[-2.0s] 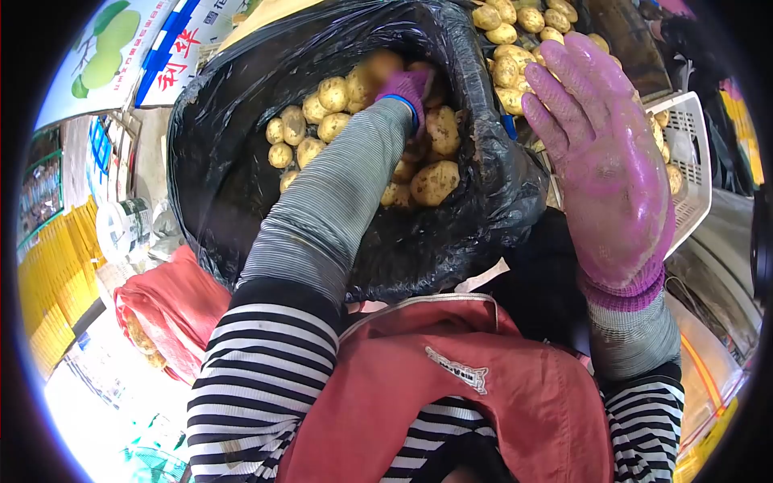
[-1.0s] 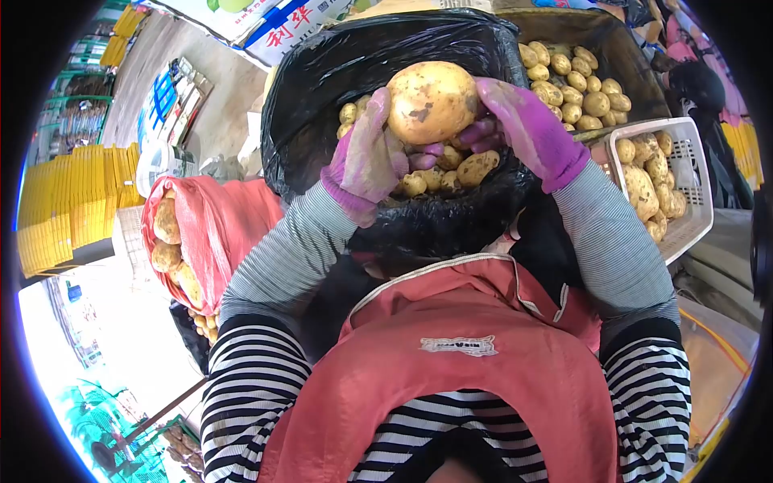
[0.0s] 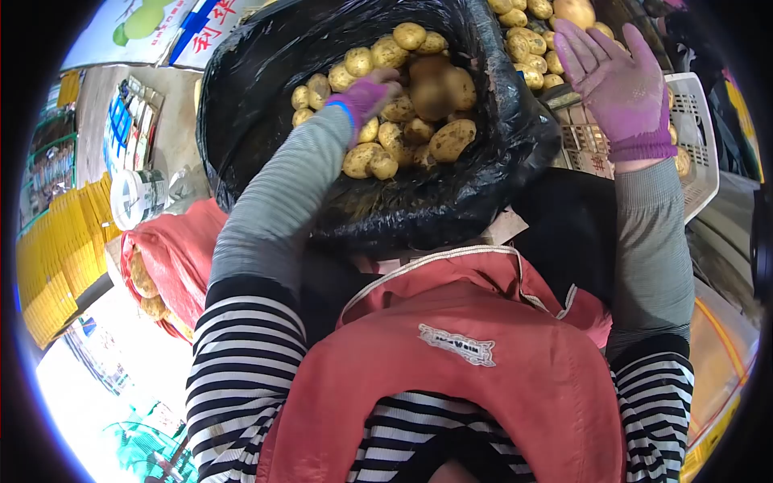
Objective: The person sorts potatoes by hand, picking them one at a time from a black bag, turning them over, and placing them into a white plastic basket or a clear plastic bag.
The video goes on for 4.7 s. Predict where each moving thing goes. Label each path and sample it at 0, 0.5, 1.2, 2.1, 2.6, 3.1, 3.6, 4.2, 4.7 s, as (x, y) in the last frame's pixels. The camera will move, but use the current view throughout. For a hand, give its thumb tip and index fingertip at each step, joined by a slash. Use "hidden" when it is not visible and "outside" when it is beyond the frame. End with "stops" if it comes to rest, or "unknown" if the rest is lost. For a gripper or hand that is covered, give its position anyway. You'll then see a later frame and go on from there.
large mud-spotted potato: (397, 106) (407, 90) (316, 171) (315, 158) (306, 167) (323, 148) (322, 152) (323, 162) (330, 164)
left hand: (402, 86)/(394, 73) (406, 82)/(412, 71) (313, 208)/(296, 132) (265, 166)/(307, 123) (267, 191)/(279, 119) (307, 189)/(288, 114) (313, 185)/(286, 115) (292, 189)/(292, 118) (297, 182)/(297, 124)
right hand: (620, 27)/(580, 21) outside (328, 165)/(328, 127) (356, 163)/(331, 127) (352, 189)/(326, 131) (355, 173)/(341, 93) (351, 186)/(334, 104) (373, 183)/(321, 114) (389, 181)/(322, 120)

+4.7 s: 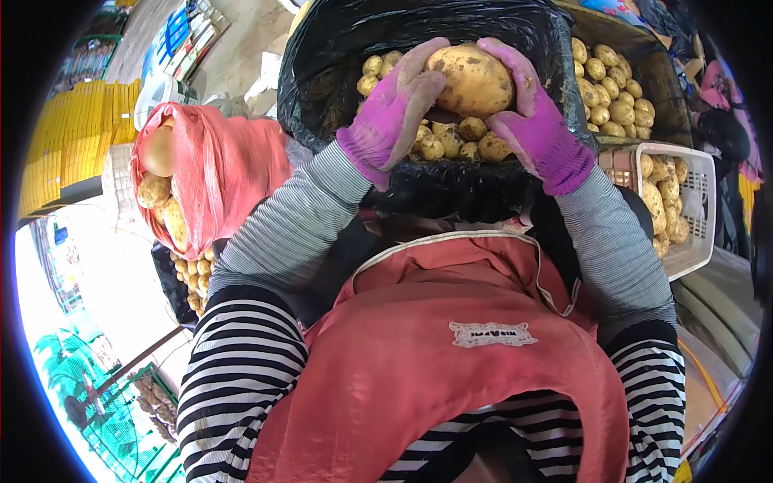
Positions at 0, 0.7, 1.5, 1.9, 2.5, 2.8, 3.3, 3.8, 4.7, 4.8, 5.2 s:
large mud-spotted potato: (467, 81) (475, 84) (468, 78) (549, 81) hidden hidden hidden hidden hidden hidden hidden
oval dirt-flecked potato: hidden hidden hidden hidden (438, 75) (462, 75) (477, 75) (451, 90) (461, 78) (458, 71) (476, 71)
left hand: (436, 79)/(440, 48) (441, 68)/(456, 55) (445, 96)/(451, 47) (446, 82)/(458, 53) (478, 98)/(485, 85) (468, 73)/(463, 64) (437, 72)/(455, 49) (422, 98)/(422, 55) (442, 99)/(434, 42) (441, 100)/(435, 34) (457, 108)/(441, 38)
right hand: (496, 118)/(484, 46) (503, 123)/(486, 46) (496, 98)/(492, 39) (587, 65)/(554, 54) (647, 56)/(617, 45) (647, 57)/(615, 38) (509, 63)/(480, 49) (458, 118)/(459, 53) (500, 82)/(489, 48) (501, 77)/(484, 47) (501, 86)/(494, 34)

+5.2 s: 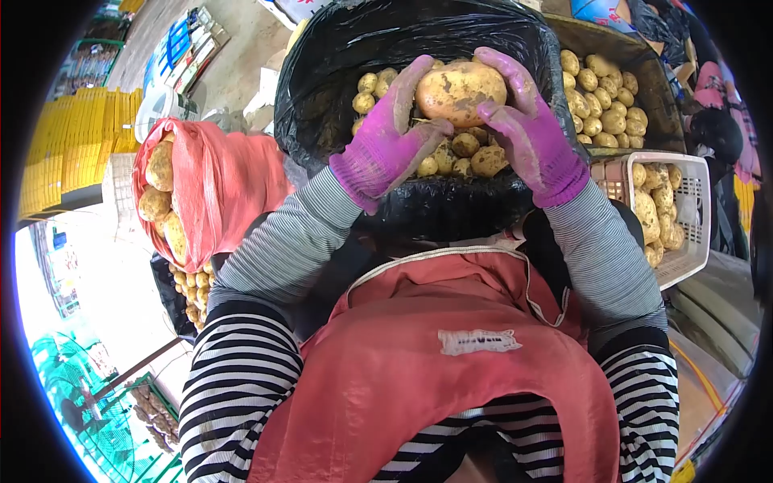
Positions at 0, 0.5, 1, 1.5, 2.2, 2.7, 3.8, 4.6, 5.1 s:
oval dirt-flecked potato: (460, 93) (616, 66) hidden hidden hidden hidden hidden hidden hidden
smooth yellow potato: hidden (426, 124) hidden hidden (448, 147) hidden (435, 107) (487, 107) hidden
left hand: (443, 129)/(427, 61) (391, 87)/(387, 68) (428, 127)/(429, 121) (414, 133)/(418, 121) (434, 145)/(435, 127) (457, 180)/(461, 165) (405, 106)/(415, 67) (441, 96)/(443, 72) (408, 95)/(408, 91)
right hand: (485, 107)/(479, 54) (636, 87)/(607, 72) (625, 76)/(582, 50) (600, 64)/(560, 52) (573, 51)/(542, 40) (603, 52)/(568, 42) (465, 107)/(456, 86) (530, 85)/(484, 82) (647, 75)/(616, 68)

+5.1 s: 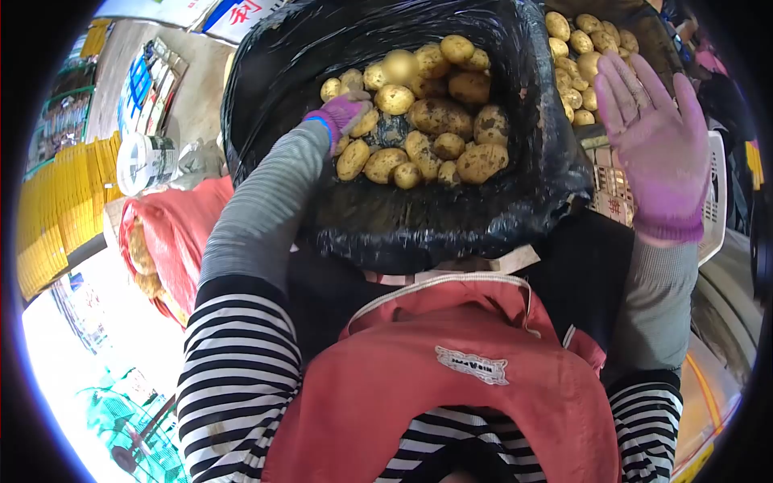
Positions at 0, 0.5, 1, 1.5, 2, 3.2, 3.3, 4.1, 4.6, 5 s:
plump pale yellow potato: (394, 99) (397, 122) (399, 126) (366, 160) (377, 194) hidden hidden hidden hidden hidden
small round potato: (407, 175) (407, 175) (407, 175) hidden hidden (427, 167) (411, 174) (395, 167) (402, 160) (410, 146)
left hand: (371, 105)/(372, 98) (402, 123)/(395, 106) (406, 135)/(397, 115) (329, 100)/(375, 95) (293, 172)/(364, 163) (422, 180)/(417, 159) (423, 169)/(414, 162) (343, 155)/(386, 140) (340, 157)/(383, 124) (382, 177)/(369, 102)
right hand: (677, 80)/(627, 58) (625, 22)/(567, 14) (636, 36)/(569, 9) (399, 212)/(369, 132) (433, 147)/(387, 169) (608, 23)/(562, 23) (604, 15)/(558, 20) (418, 180)/(404, 146) (445, 149)/(418, 132) (464, 148)/(409, 95)

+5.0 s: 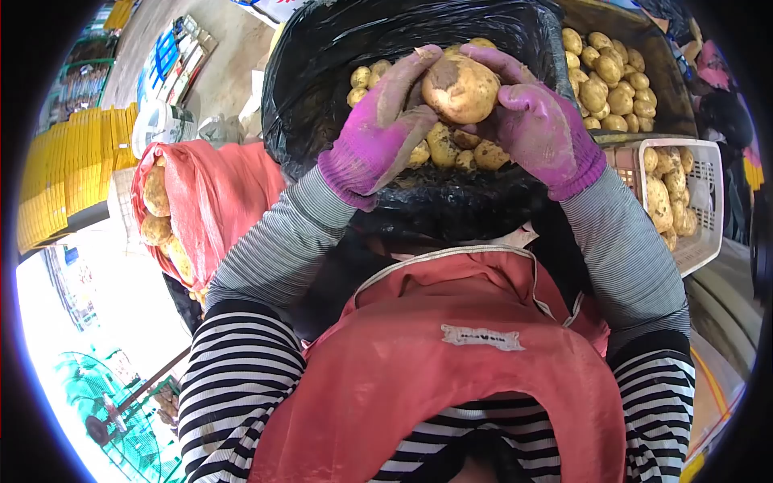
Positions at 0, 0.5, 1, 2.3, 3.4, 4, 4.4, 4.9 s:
small round potato: (460, 89) (448, 114) (521, 82) (483, 170) (462, 199) (483, 178) (542, 128) hidden
oval yellow potato: (361, 125) (361, 125) (361, 125) (427, 92) (437, 126) (446, 90) (502, 56) hidden
left hand: (433, 113)/(431, 53) (426, 123)/(424, 81) (423, 53)/(432, 43) (390, 98)/(416, 53) (414, 113)/(420, 90) (394, 89)/(405, 51) (382, 74)/(396, 56) (365, 71)/(366, 67)
right hand: (505, 88)/(463, 51) (471, 134)/(446, 78) (562, 67)/(547, 34) (466, 102)/(454, 74) (433, 160)/(430, 98) (468, 112)/(446, 89) (544, 65)/(497, 71) (668, 71)/(636, 57)

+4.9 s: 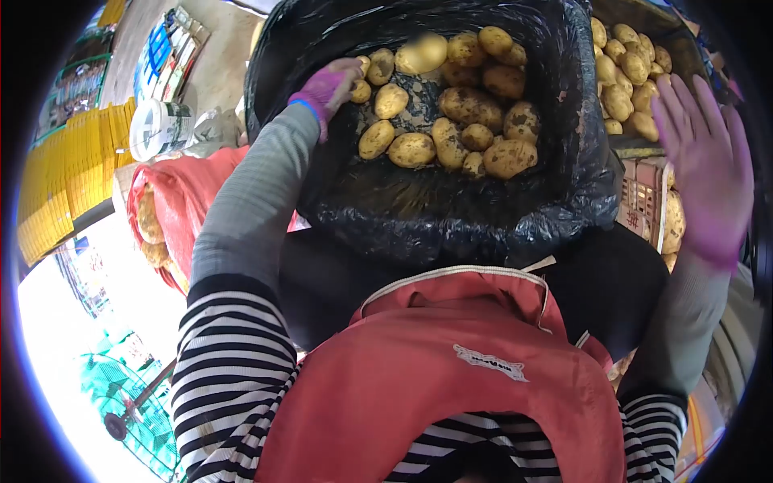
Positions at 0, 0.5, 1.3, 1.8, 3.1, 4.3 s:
lumpy mud-patched potato: (390, 100) (397, 103) (364, 157) (410, 142) hidden hidden
long yellow potato: (376, 139) (376, 139) hidden hidden (389, 129) (389, 234)
left hand: (359, 71)/(360, 64) (415, 93)/(406, 82) (284, 167)/(336, 78) (391, 202)/(380, 95) (386, 142)/(388, 112) (332, 128)/(392, 115)
right hand: (721, 120)/(683, 85) (648, 80)/(600, 65) (404, 213)/(395, 156) (469, 158)/(447, 120) (676, 85)/(615, 51) (450, 199)/(445, 115)

